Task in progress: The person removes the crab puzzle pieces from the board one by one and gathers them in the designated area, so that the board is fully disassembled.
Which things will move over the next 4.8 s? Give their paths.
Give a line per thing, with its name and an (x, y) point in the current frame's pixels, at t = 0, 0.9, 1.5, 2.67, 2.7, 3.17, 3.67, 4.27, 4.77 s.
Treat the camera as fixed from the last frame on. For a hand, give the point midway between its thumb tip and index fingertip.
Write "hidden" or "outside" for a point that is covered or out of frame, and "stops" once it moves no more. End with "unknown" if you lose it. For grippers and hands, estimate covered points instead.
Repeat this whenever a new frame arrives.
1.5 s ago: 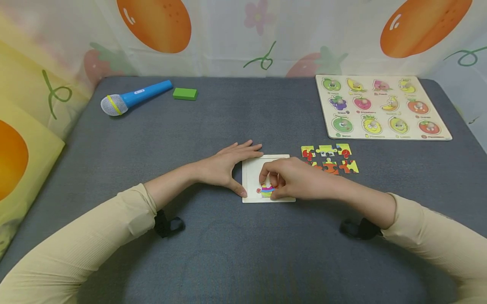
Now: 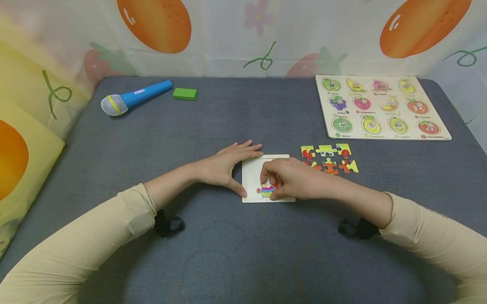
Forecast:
puzzle piece with rainbow stripes: (267, 191) (267, 191) (268, 190) (282, 182) (283, 182) (302, 179) (321, 180) (334, 185) (334, 186)
right hand: (263, 192) (263, 192) (263, 191) (276, 177) (277, 177) (296, 174) (314, 174) (325, 178) (325, 180)

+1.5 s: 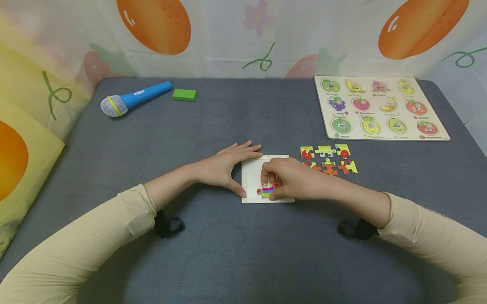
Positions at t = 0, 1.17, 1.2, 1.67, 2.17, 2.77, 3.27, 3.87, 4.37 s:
puzzle piece with rainbow stripes: (267, 191) (281, 182) (283, 182) (302, 179) (320, 180) (334, 185) stops
right hand: (263, 192) (275, 178) (277, 177) (296, 174) (313, 174) (325, 179) (324, 181) (326, 175) (310, 172)

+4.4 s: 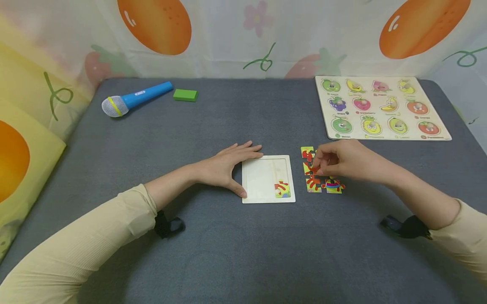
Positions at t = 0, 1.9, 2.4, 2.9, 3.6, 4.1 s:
yellow-green corner puzzle piece with crab legs: (282, 190) (282, 190) (282, 190) (282, 189) (283, 183) (289, 178)
right hand: (311, 172) (278, 188) (278, 188) (278, 189) (278, 185) (284, 176)

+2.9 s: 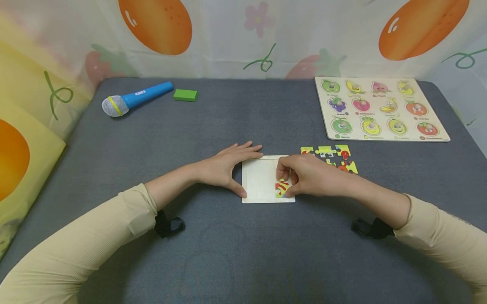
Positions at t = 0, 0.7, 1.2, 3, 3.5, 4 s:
yellow-green corner puzzle piece with crab legs: (282, 189) (283, 183) (289, 178) (353, 183) (353, 185) hidden
right hand: (278, 189) (278, 185) (284, 176) (346, 179) (347, 182) unknown

